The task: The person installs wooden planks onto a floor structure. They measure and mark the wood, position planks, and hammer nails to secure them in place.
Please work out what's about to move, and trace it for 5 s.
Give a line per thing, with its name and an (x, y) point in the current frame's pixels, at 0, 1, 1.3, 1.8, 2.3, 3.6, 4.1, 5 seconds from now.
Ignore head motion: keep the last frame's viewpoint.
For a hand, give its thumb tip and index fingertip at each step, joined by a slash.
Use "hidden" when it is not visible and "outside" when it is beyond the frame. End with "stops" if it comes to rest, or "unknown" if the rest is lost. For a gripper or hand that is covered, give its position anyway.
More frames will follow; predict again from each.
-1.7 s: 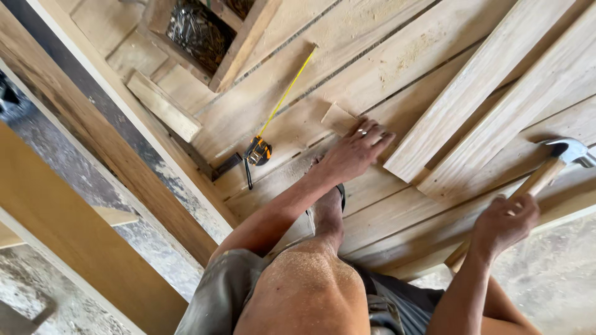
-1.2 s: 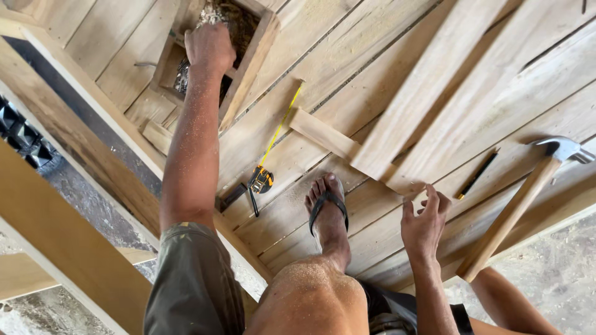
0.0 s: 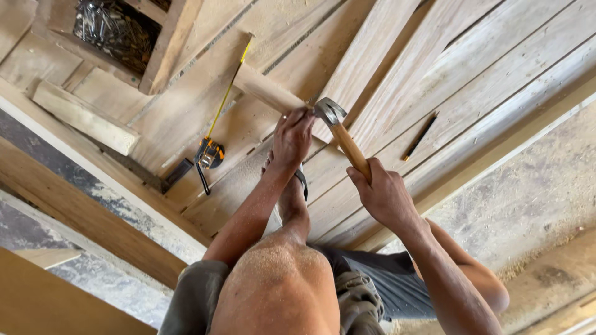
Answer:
claw hammer with wooden handle: (352, 154) (455, 157) stops
black and orange tape measure: (210, 154) (200, 148) (187, 127) (256, 67) (250, 77) (263, 78) stops
frame of two long planks with crosspieces: (386, 61) (386, 61) (386, 61) (403, 62) (370, 89) (355, 111) stops
left hand: (309, 117)/(310, 111) (221, 146)/(192, 128) (189, 113)/(188, 102) (267, 80)/(263, 77) (265, 88)/(260, 86) (267, 90)/(265, 87) stops
right hand: (350, 172)/(366, 178) (438, 169)/(448, 170) (418, 164)/(427, 156) (366, 95)/(371, 86) (356, 92)/(360, 88) stops

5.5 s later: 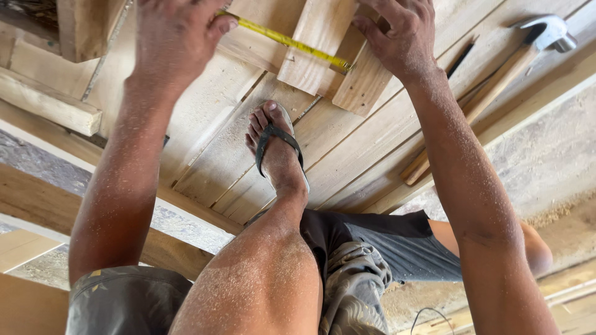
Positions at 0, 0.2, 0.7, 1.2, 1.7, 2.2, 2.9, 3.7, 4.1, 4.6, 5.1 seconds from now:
claw hammer with wooden handle: (498, 86) (498, 86) (498, 86) (498, 86) (498, 86) (498, 86) (413, 116) (361, 119) (360, 120) (361, 101) (410, 74)
black and orange tape measure: (207, 9) (177, 45) (177, 60) stops
frame of two long planks with crosspieces: (349, 42) (355, 37) (371, 28) (345, 32) (338, 40) (335, 15) outside outside outside stops
left hand: (221, 34)/(208, 14) (214, 64)/(197, 1) (279, 95)/(275, 33) (281, 78)/(287, 38) (283, 74)/(291, 37) (283, 68)/(293, 32) (289, 60)/(286, 36) (297, 63)/(279, 57) (297, 49)/(295, 68) (299, 52)/(290, 59) (296, 53)/(297, 65)
right hand: (353, 19)/outside (353, 16)/outside (347, 10)/outside (346, 13)/outside (347, 10)/outside (471, 86)/(504, 81) (396, 140)/(395, 141) (353, 135)/(366, 142) (353, 131)/(363, 149) (355, 116)/(363, 137) (376, 116)/(377, 125)

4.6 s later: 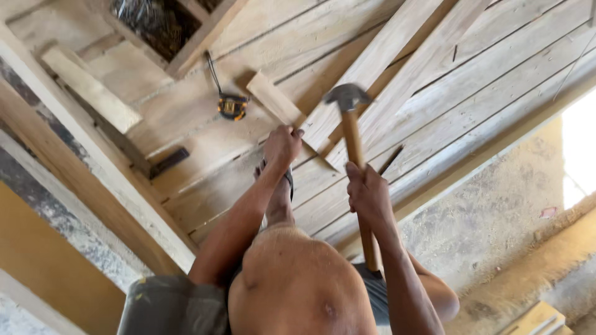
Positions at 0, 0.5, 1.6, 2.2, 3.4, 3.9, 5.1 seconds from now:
claw hammer with wooden handle: (356, 158) (382, 150) (335, 187) (348, 191) (352, 173) (368, 169) (347, 181)
left hand: (304, 130)/(294, 133) (303, 129)/(300, 137) outside (300, 92)/(298, 88) (316, 136)/(319, 135) (282, 127)/(284, 111) (308, 148)/(309, 144)
right hand: (352, 166)/(351, 183) (362, 170)/(358, 179) (325, 195)/(329, 204) (337, 200)/(337, 209) (350, 190)/(353, 200) (362, 181)/(360, 197) (342, 202)/(351, 213)

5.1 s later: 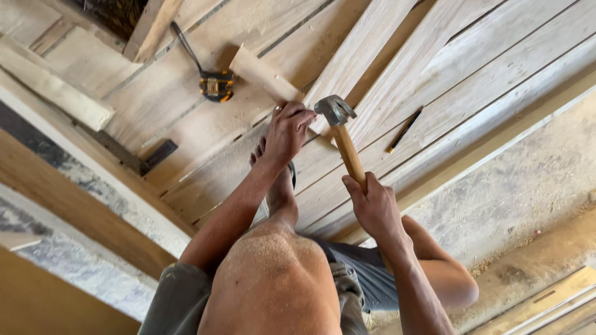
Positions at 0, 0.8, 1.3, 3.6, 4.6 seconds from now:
claw hammer with wooden handle: (351, 160) (370, 151) (358, 147) (472, 116) (472, 116)
frame of two long planks with crosspieces: (382, 58) (387, 54) (379, 61) (440, 42) (259, 9)
left hand: (312, 119)/(313, 115) (299, 72)/(309, 50) (299, 69)/(309, 46) (351, 36)/outside (286, 46)/(293, 49)
right hand: (349, 182)/(360, 191) (368, 170)/(367, 182) (345, 175)/(352, 185) outside (408, 124)/(423, 119)

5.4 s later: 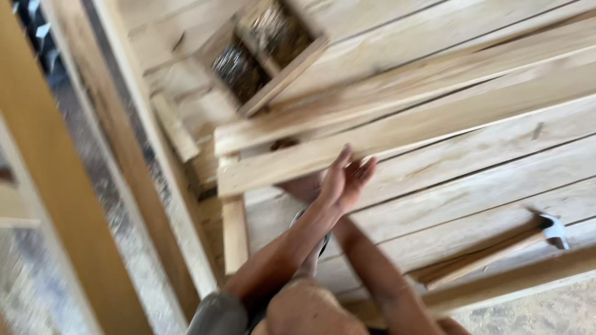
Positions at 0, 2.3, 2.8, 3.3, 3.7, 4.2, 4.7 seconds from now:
black and orange tape measure: (284, 145) hidden (286, 138) (293, 136) (291, 137) (287, 128) (288, 124)
black pencil: hidden (522, 120) (441, 208) (431, 210) (426, 216) (426, 207) (425, 206)
frame of two long planks with crosspieces: (410, 114) (443, 113) stops
right hand: (296, 182)/(299, 167) (521, 110)/(499, 115) (431, 204)/(421, 202) (420, 205)/(411, 206) (414, 212)/(405, 212) (415, 202)/(406, 199) (413, 199)/(404, 198)

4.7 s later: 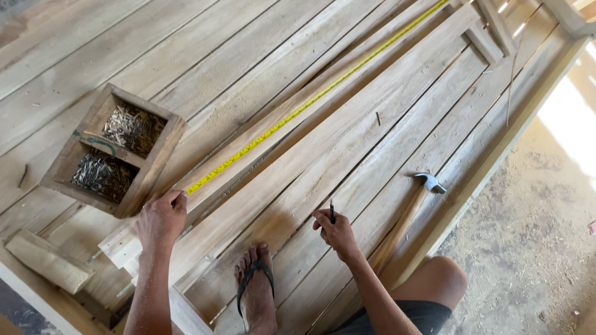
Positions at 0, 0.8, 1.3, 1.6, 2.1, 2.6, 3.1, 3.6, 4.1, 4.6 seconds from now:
black and orange tape measure: (172, 203) (141, 243) (141, 274) (125, 289) (103, 263) (126, 229) (123, 213) (92, 224) hidden hidden
black pencil: (332, 214) (341, 202) (313, 181) (308, 170) (272, 130) (285, 142) (292, 148) (299, 111) (299, 180) (272, 177)
frame of two long planks with crosspieces: (303, 135) (303, 135) (300, 142) (291, 151) (295, 109) (299, 112) (312, 139) (311, 149) (303, 148) (303, 148)
left hand: (184, 196)/(181, 196) (165, 229)/(159, 227) (153, 261)/(147, 260) (131, 286)/(125, 282) (106, 256)/(101, 259) (133, 220)/(131, 222) (114, 205)/(112, 208) (107, 212)/(95, 210) unknown
right hand: (319, 214)/(314, 216) (328, 193)/(322, 191) (295, 170)/(301, 176) (291, 164)/(295, 175) (254, 126)/(270, 139) (273, 130)/(277, 143) (279, 134)/(277, 146) (290, 115)/(292, 125) (305, 180)/(312, 178) (275, 176)/(270, 161)

